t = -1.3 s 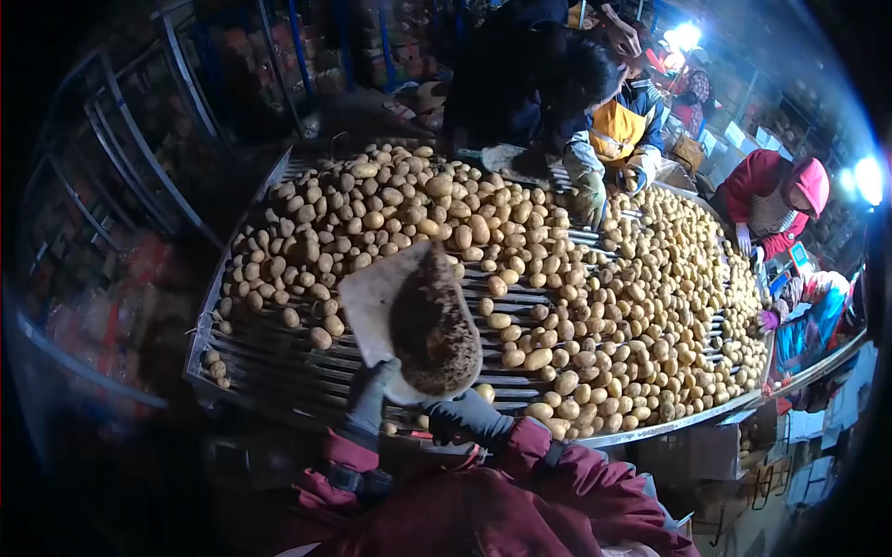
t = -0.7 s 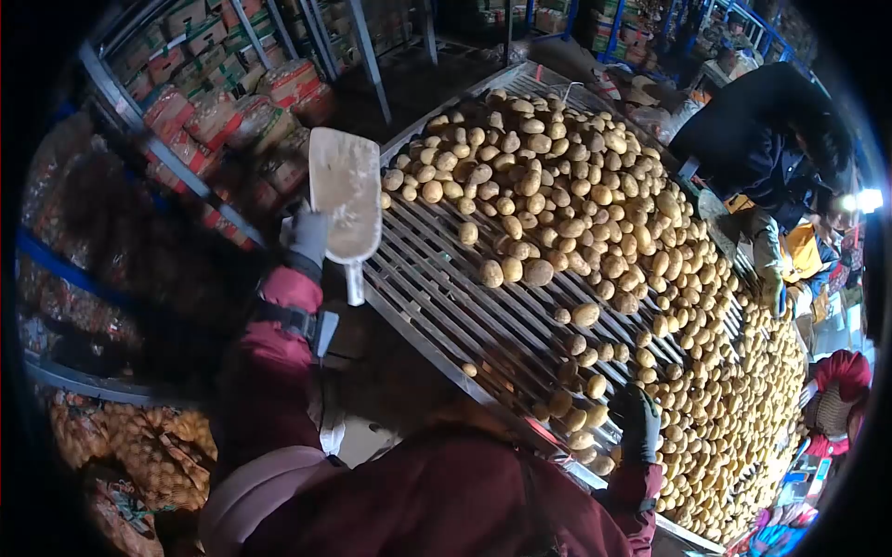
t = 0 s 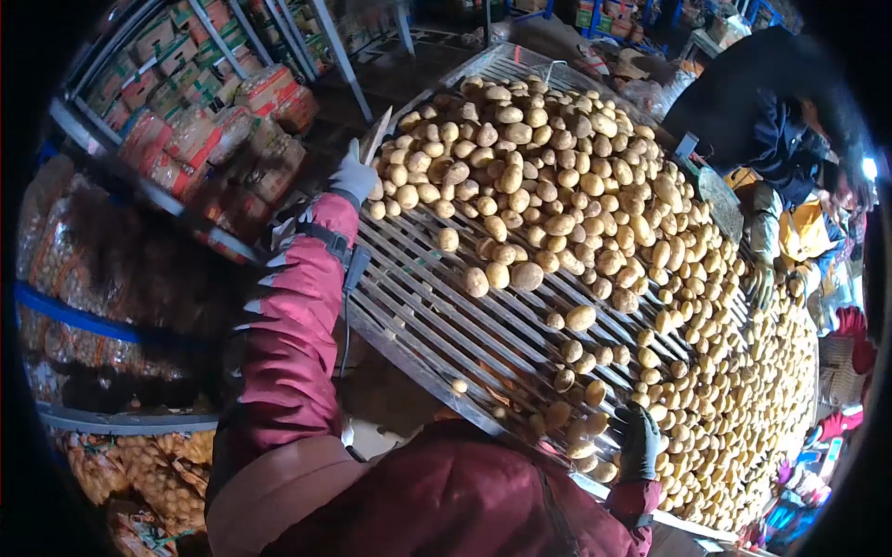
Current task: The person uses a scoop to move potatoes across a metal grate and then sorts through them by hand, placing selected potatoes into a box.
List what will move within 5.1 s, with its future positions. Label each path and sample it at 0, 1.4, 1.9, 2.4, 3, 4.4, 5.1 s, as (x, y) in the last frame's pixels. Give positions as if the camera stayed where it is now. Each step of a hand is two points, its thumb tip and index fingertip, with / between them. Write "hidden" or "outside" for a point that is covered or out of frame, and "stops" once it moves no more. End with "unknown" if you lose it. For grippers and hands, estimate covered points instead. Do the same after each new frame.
white plastic scoop: (374, 142) (557, 260) (723, 303) (643, 303) (398, 208) (476, 184) (638, 247)
round brown potato: hidden hidden hidden (634, 343) (397, 248) hidden hidden
left hand: (367, 165)/(346, 135) (560, 276)/(553, 259) (705, 328)/(701, 308) (620, 300)/(622, 288) (377, 252)/(362, 235) (479, 225)/(476, 221) (625, 291)/(618, 268)
right hand: (638, 412)/(631, 402) (649, 447)/(640, 438) (670, 470)/(660, 458) (601, 408)/(594, 393) (517, 377)/(508, 361) (600, 398)/(589, 397) (647, 450)/(636, 444)

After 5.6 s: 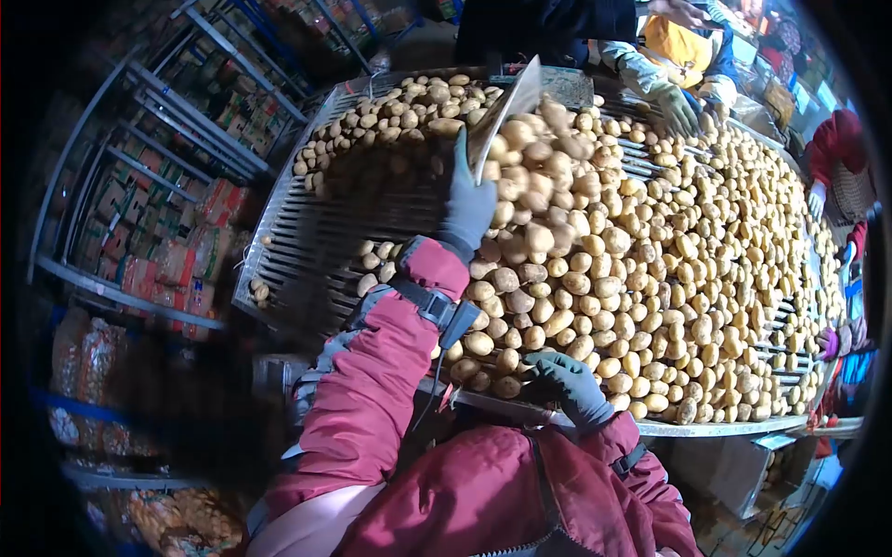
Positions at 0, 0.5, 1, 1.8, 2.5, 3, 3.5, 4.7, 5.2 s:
white plastic scoop: (505, 118) (388, 227) (311, 272) (499, 199) (645, 177) (406, 257) (378, 297) (587, 257) (538, 272)
left hand: (479, 185)/(457, 135) (380, 268)/(384, 258) (302, 287)/(277, 274) (520, 215)/(519, 211) (679, 213)/(624, 173) (437, 290)/(389, 245) (391, 325)/(348, 294) (618, 300)/(593, 256) (518, 334)/(511, 301)
right hand: (544, 366)/(537, 368) (405, 343)/(410, 314) (341, 354)/(339, 344) (513, 288)/(512, 287) (628, 284)/(629, 282) (415, 368)/(416, 371) (401, 388)/(403, 392) (598, 380)/(592, 375) (592, 375)/(582, 370)

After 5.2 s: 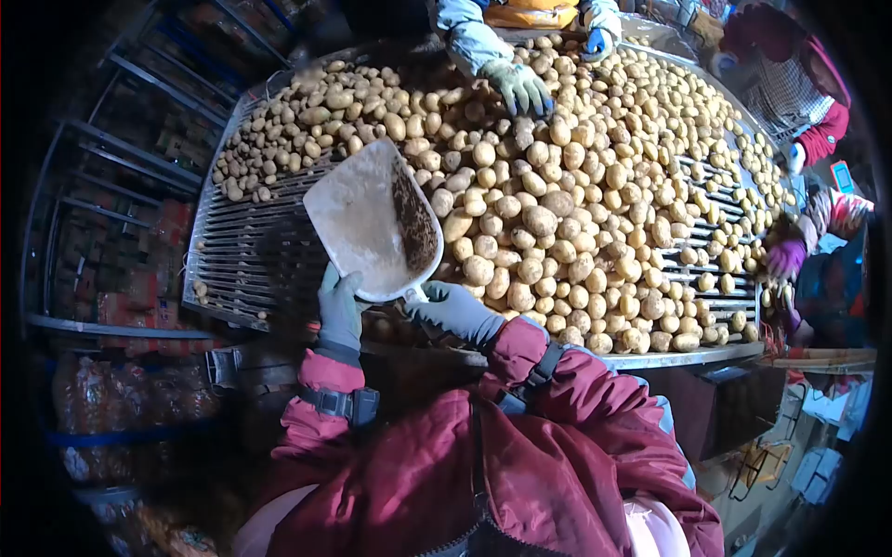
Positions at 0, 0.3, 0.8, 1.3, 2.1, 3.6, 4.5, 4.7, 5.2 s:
white plastic scoop: (376, 223) (336, 226) (290, 229) (309, 241) stops
large yellow potato: hidden hidden (530, 218) (615, 283) (626, 312) hidden hidden hidden hidden
left hand: (357, 279)/(350, 251) (313, 266)/(311, 245) (314, 229)/(311, 213) (466, 233)/(460, 203) (608, 268)/(601, 239) (645, 251)/(648, 237) (651, 230)/(649, 204) (678, 254)/(677, 231) (634, 208)/(630, 182)
right hand: (410, 305)/(411, 303) (481, 307)/(478, 305) (530, 231)/(544, 208) (611, 281)/(609, 266) (641, 298)/(623, 286) (739, 415)/(735, 409) (680, 275)/(680, 258) (680, 278)/(681, 266) (700, 234)/(700, 228)

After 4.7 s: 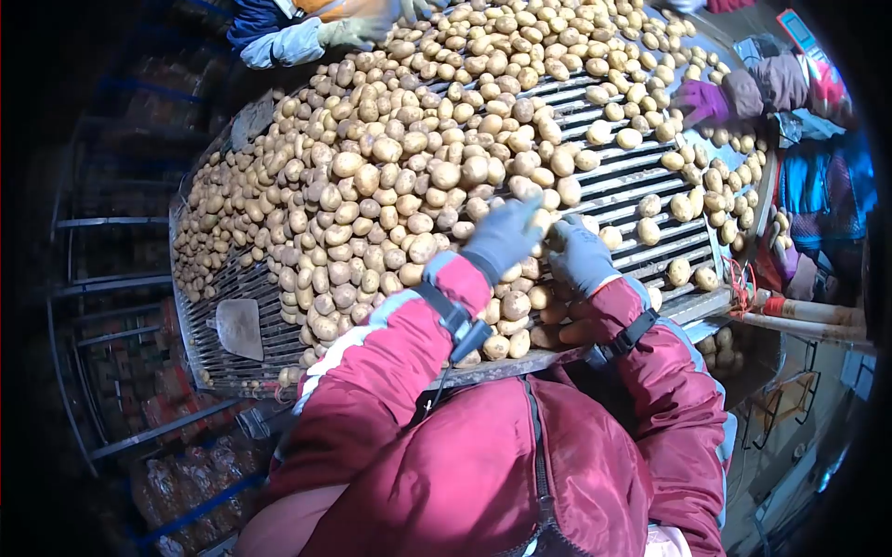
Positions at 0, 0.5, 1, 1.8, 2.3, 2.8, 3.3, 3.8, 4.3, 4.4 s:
large yellow potato: hidden hidden (385, 150) (407, 231) (389, 256) (636, 317) hidden hidden hidden hidden
large yellow potato: hidden hidden hidden (410, 141) (452, 191) (684, 353) hidden hidden hidden hidden
left hand: (534, 230)/(529, 198) (467, 192)/(458, 161) (384, 161)/(370, 145) (412, 235)/(407, 206) (375, 255)/(389, 233) (637, 321)/(644, 303) (583, 306)/(594, 291) (425, 272)/(395, 233) (569, 251)/(563, 209) (546, 258)/(541, 218)
right hand: (553, 254)/(556, 236) (548, 199)/(554, 186) (496, 226)/(481, 221) (416, 149)/(410, 135) (446, 219)/(447, 196) (671, 364)/(685, 337) (674, 342)/(676, 323) (446, 336)/(438, 306) (571, 232)/(569, 216) (598, 213)/(595, 198)

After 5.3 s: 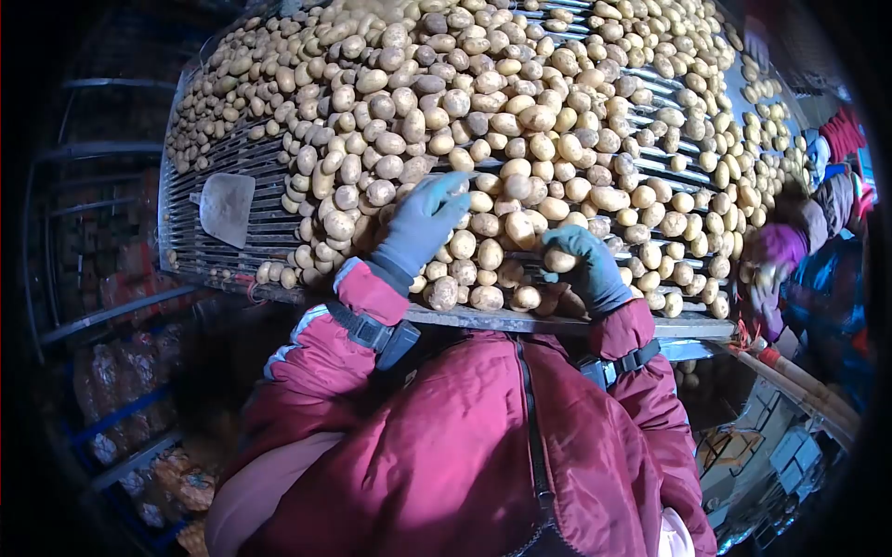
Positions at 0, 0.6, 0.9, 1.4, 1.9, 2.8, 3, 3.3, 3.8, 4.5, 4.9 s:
large yellow potato: (559, 258) (567, 260) (571, 262) (581, 266) (561, 266) (567, 299) (568, 308) (567, 315) (624, 367) hidden hidden
large yellow potato: hidden (566, 238) (564, 235) (565, 218) (550, 218) (562, 256) (563, 265) (565, 270) (648, 332) hidden hidden
large yellow potato: hidden hidden hidden hidden hidden hidden (400, 232) (413, 220) (620, 275) hidden hidden
left hand: (481, 213)/(476, 178) (477, 162)/(476, 139) (454, 166)/(431, 129) (361, 186)/(326, 169) (435, 198)/(424, 167) (412, 233)/(410, 202) (407, 247)/(406, 207) (404, 207)/(433, 199) (620, 287)/(638, 268) (485, 176)/(483, 146) (483, 173)/(459, 139)
right hand: (564, 242)/(551, 239) (564, 244)/(575, 250) (566, 242)/(572, 250) (583, 236)/(545, 208) (570, 217)/(535, 213) (581, 249)/(548, 245) (585, 258)/(551, 261) (589, 265)/(552, 261) (656, 343)/(643, 321) (549, 292)/(540, 271) (469, 267)/(461, 232)

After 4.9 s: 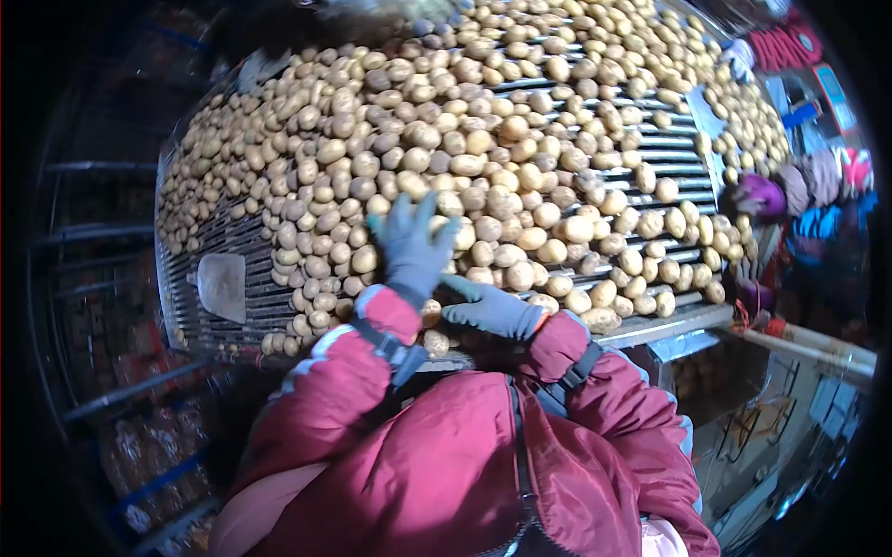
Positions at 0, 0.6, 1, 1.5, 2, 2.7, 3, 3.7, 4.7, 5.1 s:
large yellow potato: hidden hidden hidden hidden (370, 117) (350, 221) (341, 216) (345, 215) (443, 327) (545, 373)
large yellow potato: hidden hidden hidden hidden hidden (438, 98) (414, 100) (408, 161) (445, 370) (528, 404)
left hand: (447, 221)/(417, 193) (409, 142)/(393, 123) (460, 134)/(437, 116) (369, 165)/(345, 150) (374, 118)/(359, 97) (364, 222)/(346, 203) (357, 214)/(336, 196) (360, 212)/(338, 194) (438, 338)/(450, 300) (494, 351)/(507, 317)
right hand: (449, 314)/(437, 281) (626, 207)/(617, 190) (569, 213)/(555, 201) (504, 241)/(497, 242) (521, 229)/(519, 237) (445, 99)/(445, 90) (403, 100)/(398, 81) (414, 168)/(414, 152) (440, 344)/(436, 322) (538, 380)/(543, 362)

